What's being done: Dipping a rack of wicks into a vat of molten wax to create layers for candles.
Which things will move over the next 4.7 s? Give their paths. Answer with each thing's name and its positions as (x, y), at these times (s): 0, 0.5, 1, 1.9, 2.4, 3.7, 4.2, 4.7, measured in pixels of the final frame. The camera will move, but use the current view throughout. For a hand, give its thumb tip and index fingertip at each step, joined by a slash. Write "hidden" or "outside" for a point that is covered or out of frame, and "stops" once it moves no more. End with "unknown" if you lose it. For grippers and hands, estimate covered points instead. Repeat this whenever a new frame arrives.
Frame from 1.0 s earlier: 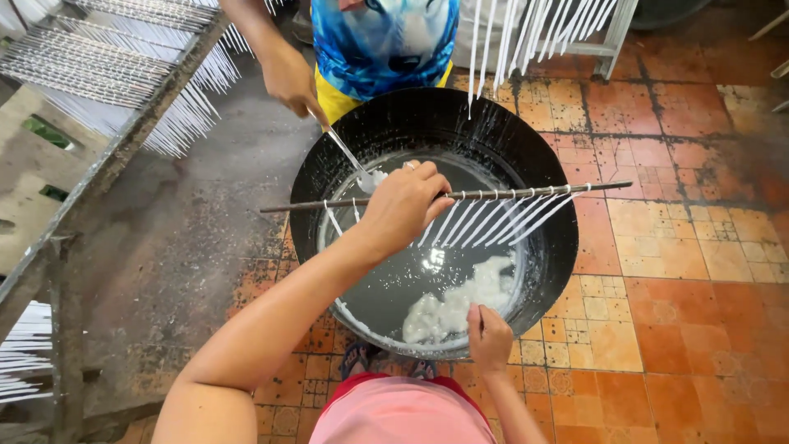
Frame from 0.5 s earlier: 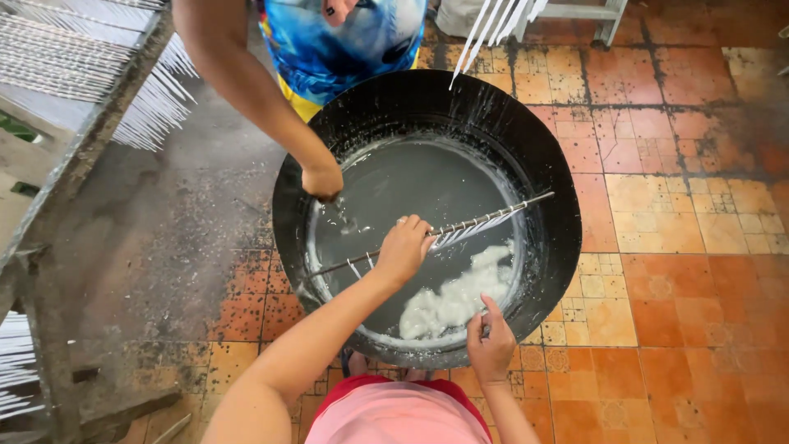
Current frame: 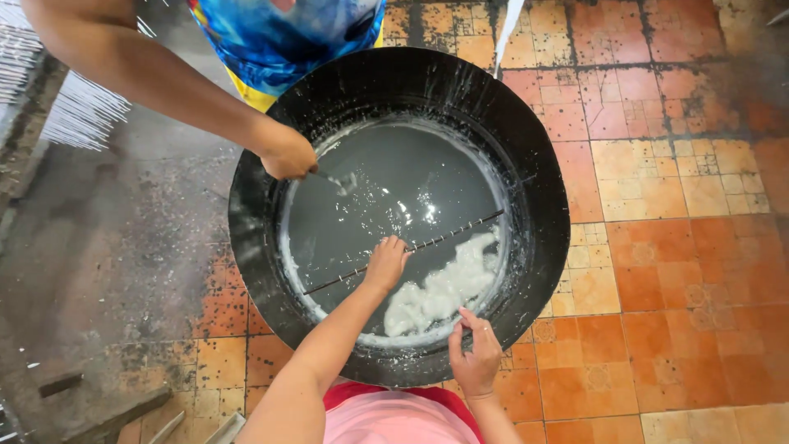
rod of hanging white wicks: (404, 252) (412, 251) (411, 260) (430, 287) (432, 283) (403, 218) (407, 216) (412, 205)
left hand: (410, 255)/(403, 250) (412, 256)/(402, 253) (416, 267)/(401, 260) (432, 294)/(412, 290) (431, 291)/(414, 285) (404, 222)/(398, 217) (405, 220)/(398, 216) (413, 207)/(406, 206)
right hand: (461, 324)/(460, 310) (457, 329)/(451, 319) (452, 333)/(447, 323) (450, 335)/(444, 326) (451, 336)/(444, 327) (453, 327)/(446, 320) (453, 325)/(446, 318) (453, 331)/(446, 326)

